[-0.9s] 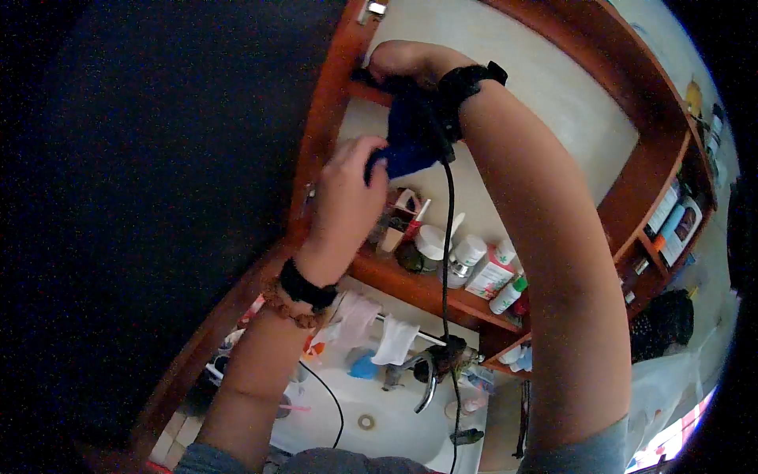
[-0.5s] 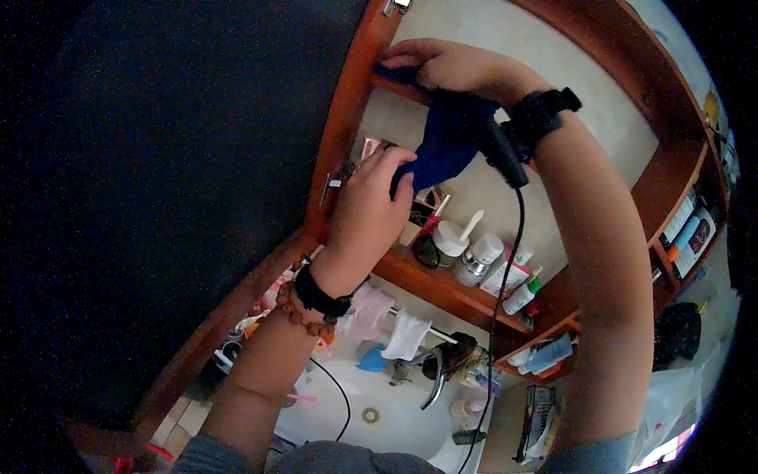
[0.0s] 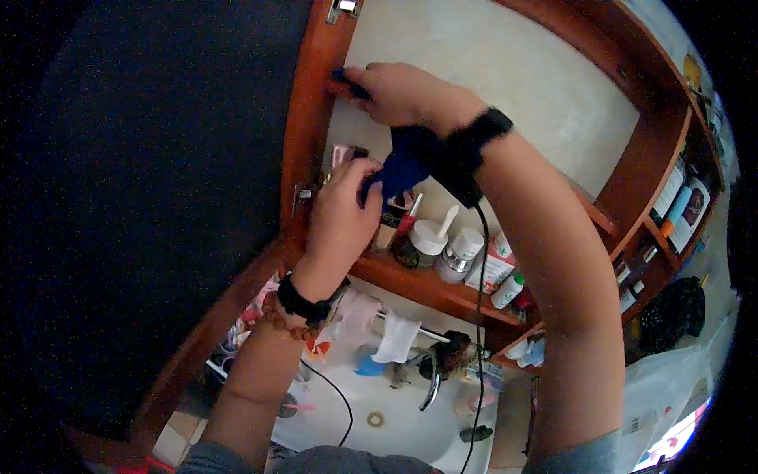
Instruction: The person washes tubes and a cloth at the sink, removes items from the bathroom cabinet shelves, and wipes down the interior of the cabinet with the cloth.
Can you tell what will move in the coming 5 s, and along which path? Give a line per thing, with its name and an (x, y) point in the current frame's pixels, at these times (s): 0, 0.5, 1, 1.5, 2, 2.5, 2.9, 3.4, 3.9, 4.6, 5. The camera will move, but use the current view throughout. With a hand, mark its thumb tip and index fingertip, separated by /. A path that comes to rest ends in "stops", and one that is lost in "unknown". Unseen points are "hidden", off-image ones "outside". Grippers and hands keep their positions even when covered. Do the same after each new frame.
dark blue cloth: (406, 158) (365, 99) (295, 226) (325, 209) (423, 197) (586, 254) (600, 263) (630, 300) (615, 293) (643, 278) (613, 322)
left hand: (376, 184)/(376, 167) (317, 148)/(318, 130) (288, 291)/(281, 275) (318, 285)/(307, 258) (382, 259)/(386, 216) (529, 296)/(548, 270) (564, 317)/(579, 299) (563, 347)/(579, 328) (559, 346)/(572, 327) (594, 325)/(610, 307) (556, 371)/(580, 354)
right hand: (364, 103)/(349, 76) outside (280, 118)/(324, 95) (328, 37)/(339, 32) (353, 66)/(372, 69) (568, 167)/(566, 165) (594, 183)/(593, 176) (662, 190)/(665, 173) (624, 236)/(621, 220) (641, 198)/(640, 196) (636, 230)/(627, 217)

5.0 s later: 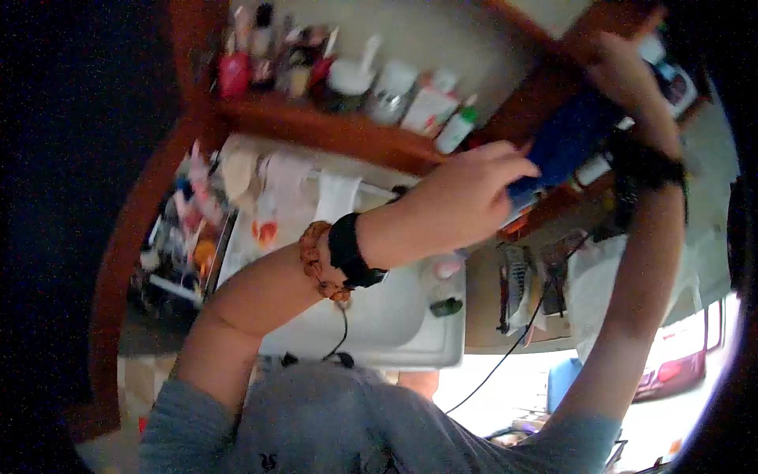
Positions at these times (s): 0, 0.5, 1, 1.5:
dark blue cloth: (571, 136) (404, 355) (394, 339) (369, 328)
left hand: (503, 194)/(532, 174) (379, 338)/(395, 333) (305, 323)/(310, 311) (187, 270)/(170, 246)
right hand: (595, 67)/(583, 54) (430, 328)/(432, 328) (418, 338)/(417, 336) (355, 305)/(352, 295)

